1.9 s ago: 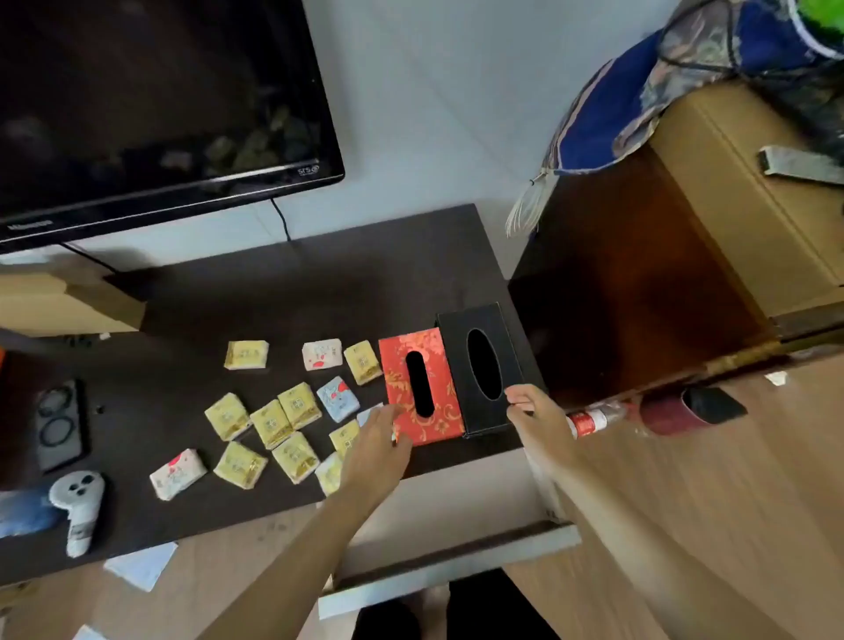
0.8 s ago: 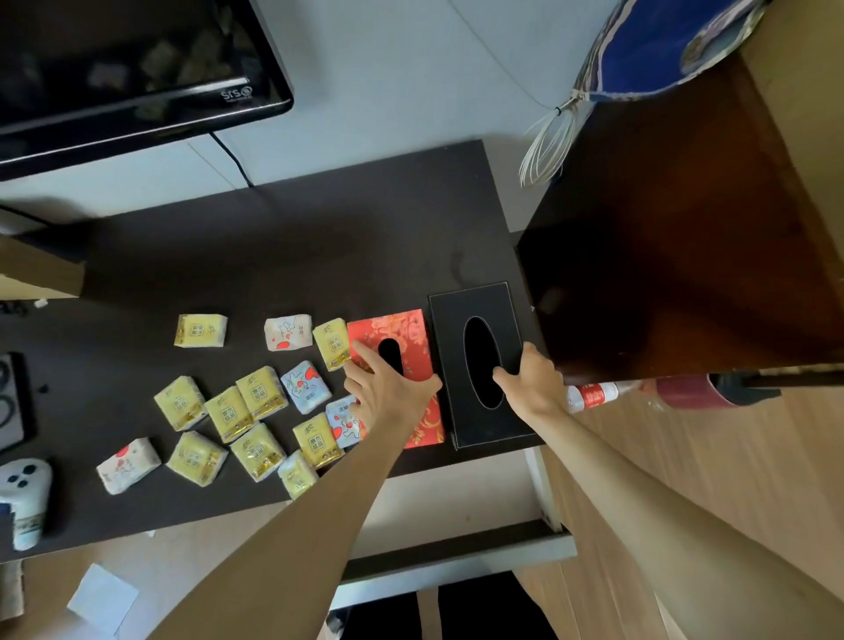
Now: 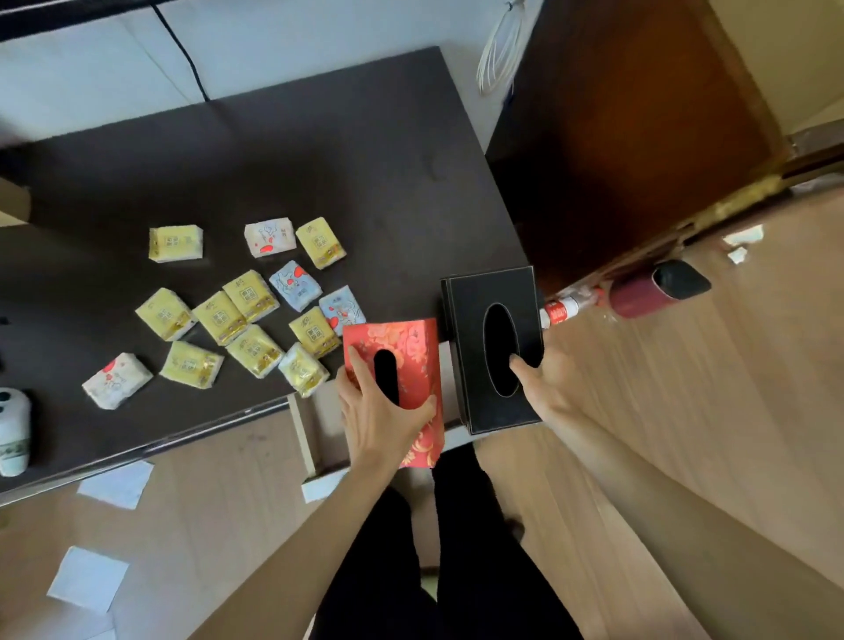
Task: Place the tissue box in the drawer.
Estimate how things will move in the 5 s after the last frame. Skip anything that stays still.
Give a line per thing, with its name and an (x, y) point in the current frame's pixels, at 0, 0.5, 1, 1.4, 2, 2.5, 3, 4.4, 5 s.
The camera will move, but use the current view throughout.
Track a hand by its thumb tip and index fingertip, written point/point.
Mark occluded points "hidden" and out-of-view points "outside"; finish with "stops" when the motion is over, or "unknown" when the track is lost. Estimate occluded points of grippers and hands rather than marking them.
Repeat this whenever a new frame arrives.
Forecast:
red floral tissue box: (394, 389) (395, 405) (418, 425) (402, 417) (409, 422) (427, 468) (432, 456) (455, 458) (455, 458)
black tissue box: (497, 350) (495, 353) (509, 405) (508, 362) (492, 379) (510, 432) (504, 424) stops
drawer: (442, 412) (442, 412) (442, 412) (442, 412) (436, 421) (442, 445) (436, 442) (427, 450) (427, 450)
left hand: (438, 399)/(352, 345) (438, 406)/(351, 372) (461, 429)/(383, 390) (448, 418)/(358, 385) (453, 426)/(373, 403) (471, 470)/(392, 444) (471, 454)/(399, 433) (401, 452)/(404, 440) (222, 314)/(222, 297)
right hand: (512, 356)/(525, 335) (510, 359)/(523, 333) (524, 410)/(538, 390) (520, 370)/(532, 353) (505, 388)/(523, 366) (522, 438)/(543, 413) (516, 429)/(533, 404) (471, 411)/(464, 412) (304, 275)/(298, 269)

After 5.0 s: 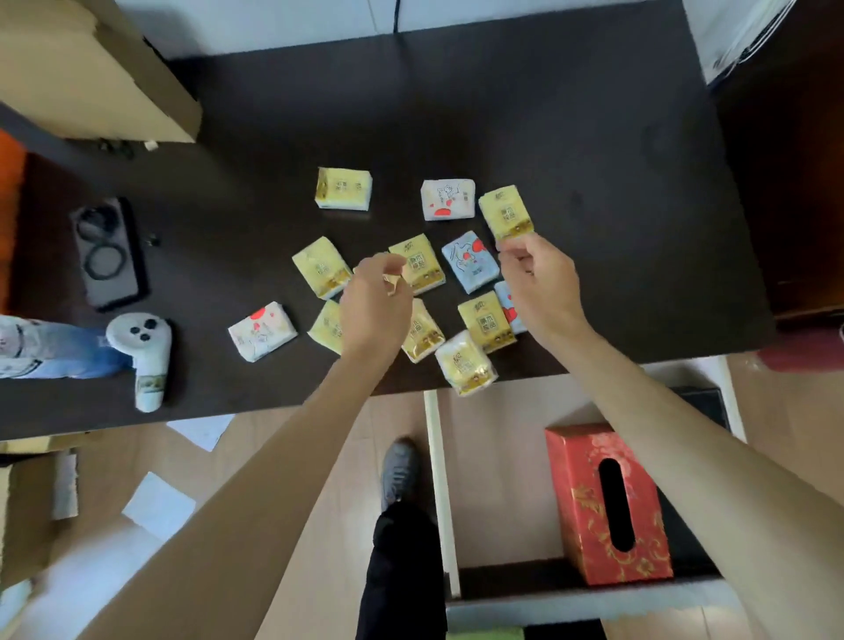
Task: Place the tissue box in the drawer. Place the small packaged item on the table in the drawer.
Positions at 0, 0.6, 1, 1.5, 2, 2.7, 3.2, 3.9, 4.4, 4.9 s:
yellow tissue pack: (389, 280) (388, 280) (418, 365) (487, 435) (480, 424) (487, 424) (487, 416) (482, 421) stops
yellow tissue pack: (418, 263) (414, 265) (511, 329) (516, 423) (517, 420) (513, 423) (511, 412) stops
yellow tissue pack: (322, 267) (322, 267) (322, 267) (322, 267) (322, 267) (322, 267) (322, 267) (322, 267) (322, 267) (362, 296)
left hand: (401, 280)/(403, 259) (398, 288)/(375, 260) (444, 375)/(422, 349) (490, 424)/(480, 410) (481, 441)/(478, 401) (482, 446)/(480, 411) (486, 438)/(481, 402) (459, 436)/(453, 416) (411, 348)/(395, 316) (371, 279)/(362, 264)
right hand: (509, 250)/(498, 243) (413, 284)/(413, 230) (506, 340)/(514, 310) (519, 418)/(509, 392) (521, 429)/(508, 400) (518, 443)/(518, 419) (515, 432)/(514, 412) (523, 427)/(515, 405) (518, 284)/(508, 260) (492, 225)/(501, 205)

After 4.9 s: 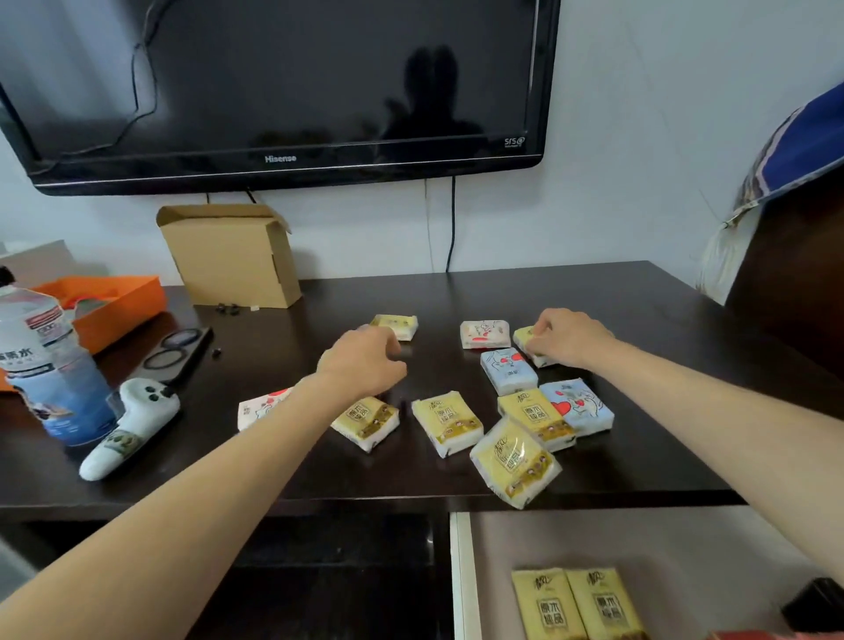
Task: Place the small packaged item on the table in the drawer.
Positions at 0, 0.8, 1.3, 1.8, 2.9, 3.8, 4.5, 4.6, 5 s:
yellow tissue pack: (391, 372) (486, 382) outside outside outside outside stops
yellow tissue pack: (533, 344) (585, 349) (648, 598) outside outside outside stops
yellow tissue pack: (447, 422) (447, 422) (447, 422) (447, 422) (447, 422) (457, 414) (467, 401) (498, 451) outside
yellow tissue pack: (537, 417) (537, 417) (537, 417) (537, 417) (537, 417) (535, 411) (594, 373) (621, 409) outside
left hand: (404, 363)/(398, 355) (535, 409)/(496, 371) outside outside outside (463, 439)/(455, 415) (482, 448)/(457, 408) (526, 526)/(498, 472) outside
right hand: (528, 343)/(535, 333) (582, 358)/(577, 335) outside/(623, 586) outside outside (544, 450)/(533, 406) (575, 419)/(608, 368) (604, 467)/(630, 404) outside

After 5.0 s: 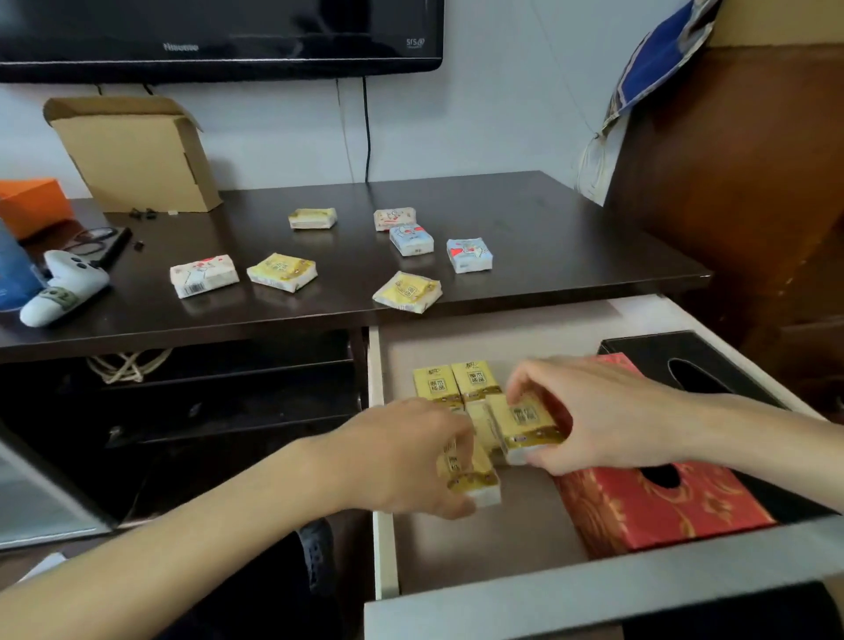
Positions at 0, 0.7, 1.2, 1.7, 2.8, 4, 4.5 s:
yellow tissue pack: (468, 471) (472, 514) stops
yellow tissue pack: (524, 424) (527, 495) stops
blue cartoon tissue pack: (411, 239) (411, 239) (411, 239) (411, 239) (419, 242) (464, 348) (449, 380)
blue cartoon tissue pack: (470, 255) (470, 255) (470, 255) (470, 255) (475, 255) (511, 288) (520, 358)
left hand: (478, 508)/(464, 459) (475, 557)/(467, 501) (481, 548)/(475, 488) (432, 378)/(422, 366) (425, 252)/(413, 241) (476, 376)/(459, 342) (463, 402)/(452, 362)
right hand: (519, 464)/(512, 403) (527, 536)/(523, 472) (520, 524)/(512, 472) (504, 340)/(502, 351) (465, 270)/(478, 258) (507, 309)/(521, 282) (515, 378)/(535, 352)

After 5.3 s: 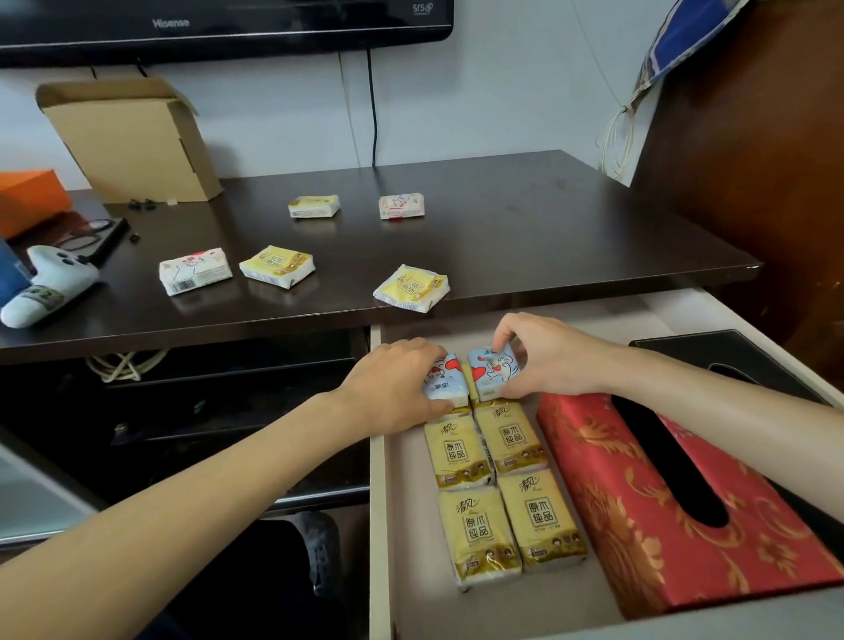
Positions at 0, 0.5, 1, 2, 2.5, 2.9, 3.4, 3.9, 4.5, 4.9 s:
white cartoon tissue pack: (195, 271) (195, 271) (195, 271) (219, 261) (217, 274) (226, 249) (414, 348) (476, 446) (469, 445) (462, 444)
white cartoon tissue pack: (401, 206) (401, 206) (401, 206) (390, 211) (396, 227) (416, 208) (481, 304) (517, 415) (516, 433) (513, 426)
left hand: (458, 402)/(452, 349) (458, 406)/(451, 348) (387, 295)/(383, 290) (222, 271)/(217, 241) (236, 295)/(216, 255) (249, 260)/(213, 233) (435, 382)/(413, 330) (491, 477)/(463, 416) (484, 484)/(448, 431) (447, 368)/(419, 372)
right hand: (495, 394)/(495, 349) (486, 404)/(479, 349) (485, 263)/(479, 278) (392, 225)/(402, 207) (395, 245)/(416, 232) (397, 218)/(420, 185) (469, 329)/(497, 301) (511, 454)/(527, 407) (506, 466)/(510, 426) (501, 376)/(509, 374)

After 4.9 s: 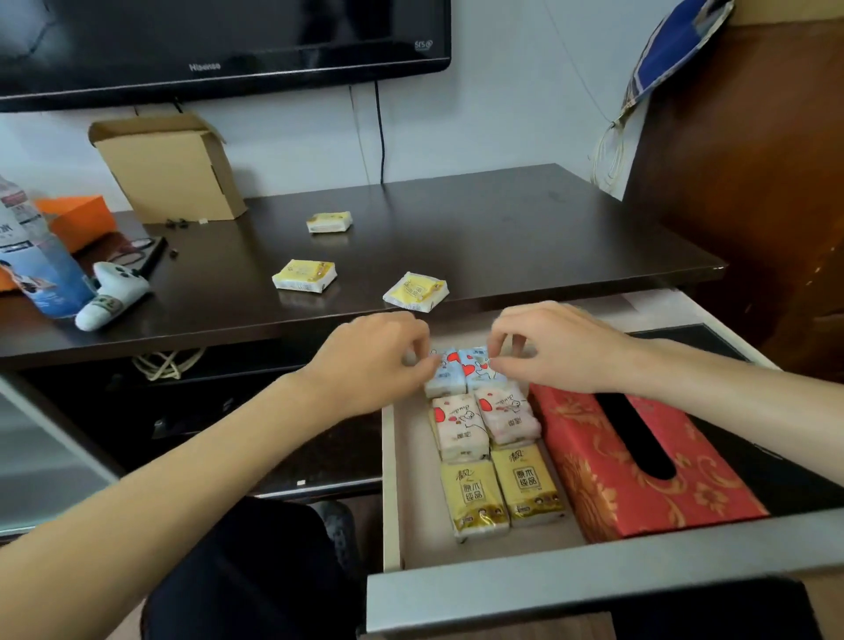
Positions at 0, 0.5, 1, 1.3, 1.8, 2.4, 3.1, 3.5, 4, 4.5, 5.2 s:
yellow tissue pack: (305, 274) (305, 274) (285, 257) (288, 257) (332, 261) (354, 266) (448, 337) (482, 467) (477, 496) (489, 497) (483, 492)
yellow tissue pack: (330, 222) (330, 222) (326, 221) (329, 225) (411, 249) (429, 230) (506, 323) (531, 457) (530, 467) (534, 475) (531, 469)
left hand: (444, 356)/(421, 360) (337, 273)/(294, 253) (297, 268)/(280, 239) (295, 270)/(280, 238) (334, 285)/(330, 235) (361, 284)/(352, 240) (475, 369)/(467, 299) (504, 497)/(496, 431) (496, 527)/(505, 446) (505, 527)/(511, 448) (494, 517)/(504, 452)
right hand: (490, 362)/(497, 362) (375, 225)/(376, 232) (335, 227)/(336, 208) (329, 236)/(342, 224) (424, 228)/(399, 205) (423, 251)/(428, 214) (502, 362)/(488, 305) (538, 440)/(514, 412) (549, 518)/(516, 433) (541, 524)/(521, 445) (528, 515)/(498, 427)

